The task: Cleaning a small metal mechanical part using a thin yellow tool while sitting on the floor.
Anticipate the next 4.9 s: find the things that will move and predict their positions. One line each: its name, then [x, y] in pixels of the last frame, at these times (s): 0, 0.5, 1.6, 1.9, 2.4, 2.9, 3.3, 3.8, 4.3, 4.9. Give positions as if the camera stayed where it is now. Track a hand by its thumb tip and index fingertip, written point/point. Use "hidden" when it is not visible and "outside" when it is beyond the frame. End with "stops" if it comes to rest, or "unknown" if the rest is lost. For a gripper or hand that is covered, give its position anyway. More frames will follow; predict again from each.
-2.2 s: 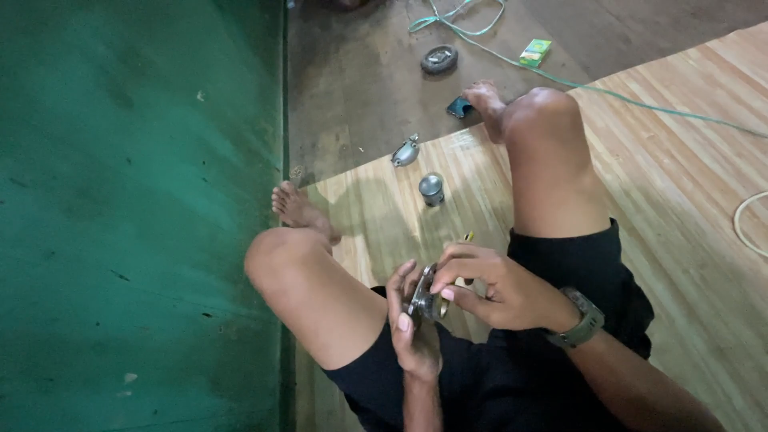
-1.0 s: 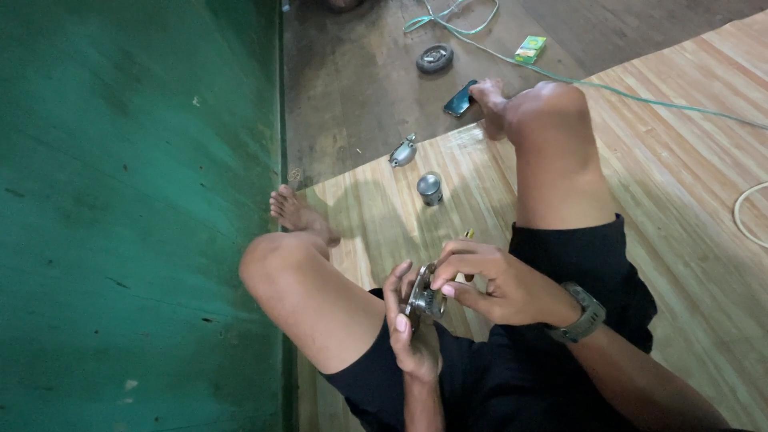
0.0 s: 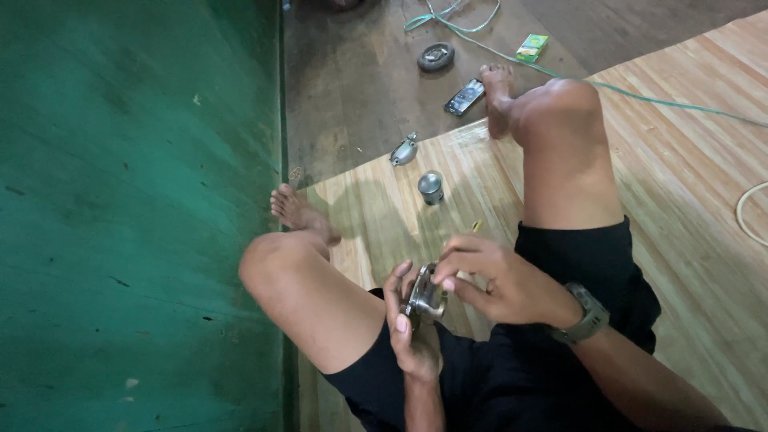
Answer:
thin yellow brush: [472, 234] [475, 231] [464, 251] [466, 252] [459, 260] [458, 264] [464, 258] stops

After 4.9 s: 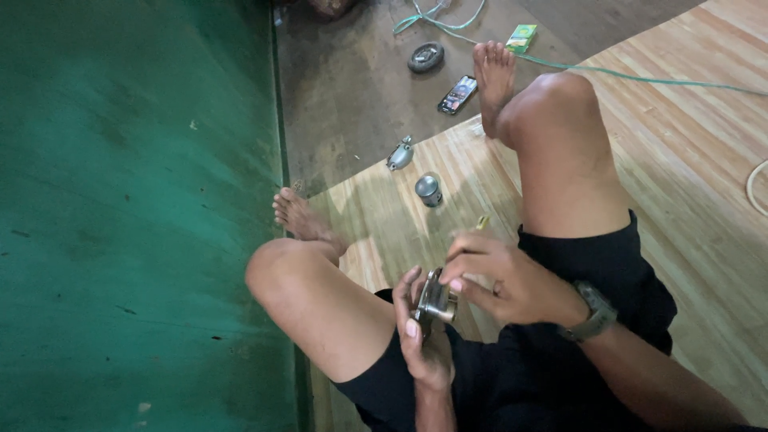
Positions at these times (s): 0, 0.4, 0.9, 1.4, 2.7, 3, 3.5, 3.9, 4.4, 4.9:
round metal plate with hub: [434, 301] [433, 300] [430, 301] [430, 302] [426, 301] [408, 253] [415, 191] [382, 163] [349, 73] [408, 102]
thin yellow brush: [461, 258] [455, 260] [453, 263] [454, 263] [461, 248] [448, 197] [478, 116] [492, 55] outside [418, 38]
left hand: [412, 318]/[414, 267] [414, 316]/[415, 266] [413, 318]/[413, 267] [411, 318]/[413, 268] [406, 317]/[408, 265] [383, 283]/[381, 217] [386, 190]/[393, 135] [339, 139]/[389, 128] [306, 39]/[372, 48] [391, 78]/[431, 82]
right hand: [453, 288]/[447, 283] [451, 289]/[446, 283] [449, 294]/[443, 289] [452, 292]/[444, 287] [451, 288]/[442, 280] [443, 241]/[431, 232] [452, 169]/[447, 158] [481, 104]/[469, 92] outside [416, 59]/[410, 56]

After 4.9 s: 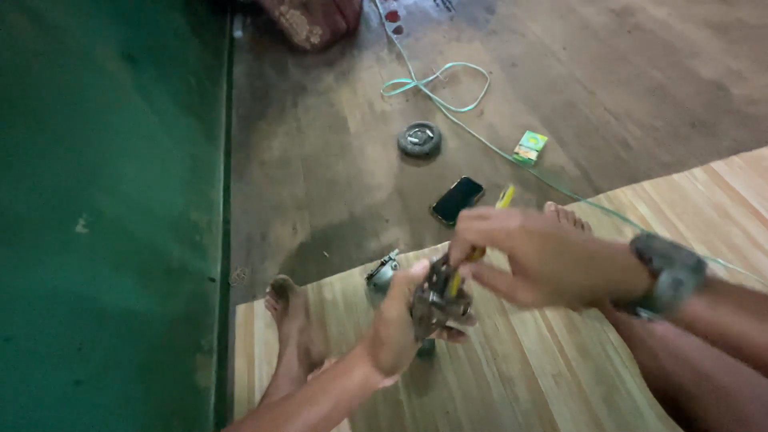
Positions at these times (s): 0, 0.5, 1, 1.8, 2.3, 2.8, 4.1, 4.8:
round metal plate with hub: [437, 300] [458, 318] [490, 323] [482, 321] [483, 323] [479, 326] [479, 327] [481, 315]
thin yellow brush: [475, 248] [489, 289] [520, 289] [519, 284] [522, 276] [515, 289] [513, 291] [517, 277]
left hand: [419, 265]/[466, 270] [453, 291]/[472, 284] [478, 290]/[506, 308] [479, 301]/[492, 290] [479, 302]/[492, 290] [476, 306]/[487, 281] [478, 311]/[482, 281] [475, 299]/[486, 280]
right hand: [470, 280]/[460, 269] [486, 307]/[486, 298] [518, 309]/[505, 297] [516, 304]/[503, 295] [514, 308]/[507, 300] [511, 327]/[518, 312] [510, 325]/[523, 314] [506, 309]/[522, 300]

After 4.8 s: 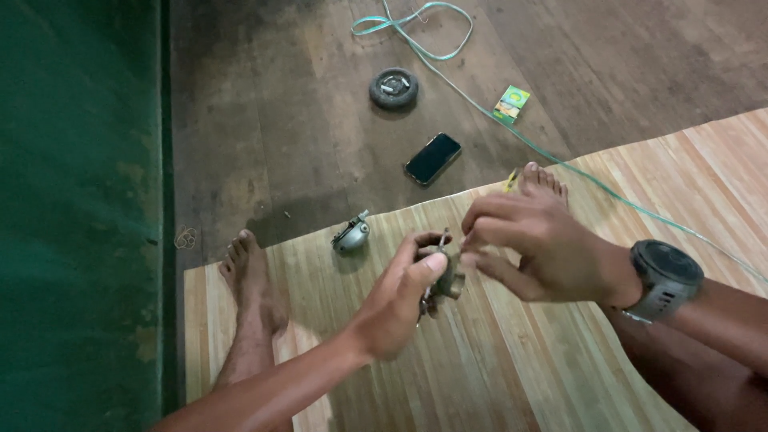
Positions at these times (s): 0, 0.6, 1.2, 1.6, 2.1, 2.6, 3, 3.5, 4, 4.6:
thin yellow brush: [478, 233] [478, 237] [478, 233] [480, 233] [483, 231] [481, 238] [486, 233] [495, 237] [486, 246] [478, 247]
left hand: [434, 257]/[448, 241] [437, 247]/[458, 253] [431, 257]/[452, 243] [421, 243]/[470, 254] [435, 267]/[456, 231] [438, 288]/[460, 235] [435, 287]/[456, 237] [419, 278]/[450, 231] [416, 277]/[455, 234] [423, 262]/[456, 239]
right hand: [466, 266]/[482, 256] [470, 263]/[486, 254] [469, 269]/[478, 260] [467, 272]/[477, 264] [471, 267]/[481, 256] [478, 268]/[484, 257] [477, 267]/[485, 258] [485, 254]/[495, 248] [487, 264]/[486, 247] [476, 268]/[473, 253]

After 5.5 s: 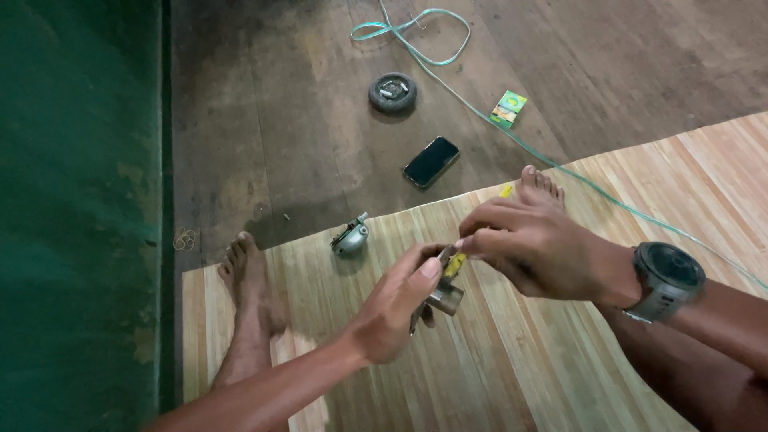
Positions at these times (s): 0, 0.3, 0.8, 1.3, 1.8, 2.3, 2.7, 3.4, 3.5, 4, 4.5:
round metal plate with hub: [437, 292] [437, 293] [437, 297] [434, 295] [436, 300] [434, 302] [435, 304] [441, 305] stops
left hand: [431, 263]/[455, 254] [434, 265]/[452, 255] [432, 262]/[454, 259] [423, 254]/[454, 259] [427, 256]/[457, 268] [428, 256]/[457, 272] [428, 261]/[465, 263] [435, 264]/[466, 283] [429, 260]/[465, 279] [436, 263]/[462, 292] [441, 269]/[465, 304]
right hand: [477, 256]/[464, 257] [478, 255]/[467, 259] [480, 262]/[467, 268] [484, 258]/[461, 259] [493, 262]/[466, 267] [498, 261]/[468, 269] [497, 268]/[466, 276] [490, 263]/[472, 272] [482, 262]/[474, 265] [503, 270]/[472, 278] [501, 262]/[468, 273]

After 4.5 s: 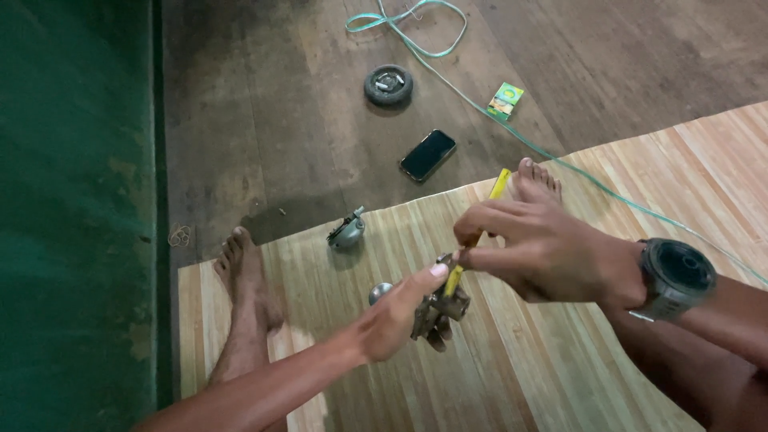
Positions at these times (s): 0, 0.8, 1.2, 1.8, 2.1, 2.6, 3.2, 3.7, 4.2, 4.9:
thin yellow brush: [474, 238] [463, 247] [469, 242] [473, 237] [472, 241] [472, 240] [470, 237] [468, 244] [472, 242] [464, 254]
left hand: [437, 263]/[462, 297] [435, 255]/[459, 290] [438, 252]/[458, 291] [438, 261]/[466, 268] [442, 263]/[464, 262] [446, 270]/[463, 268] [438, 258]/[461, 266] [436, 255]/[462, 267] [437, 255]/[464, 270] [439, 255]/[469, 275]

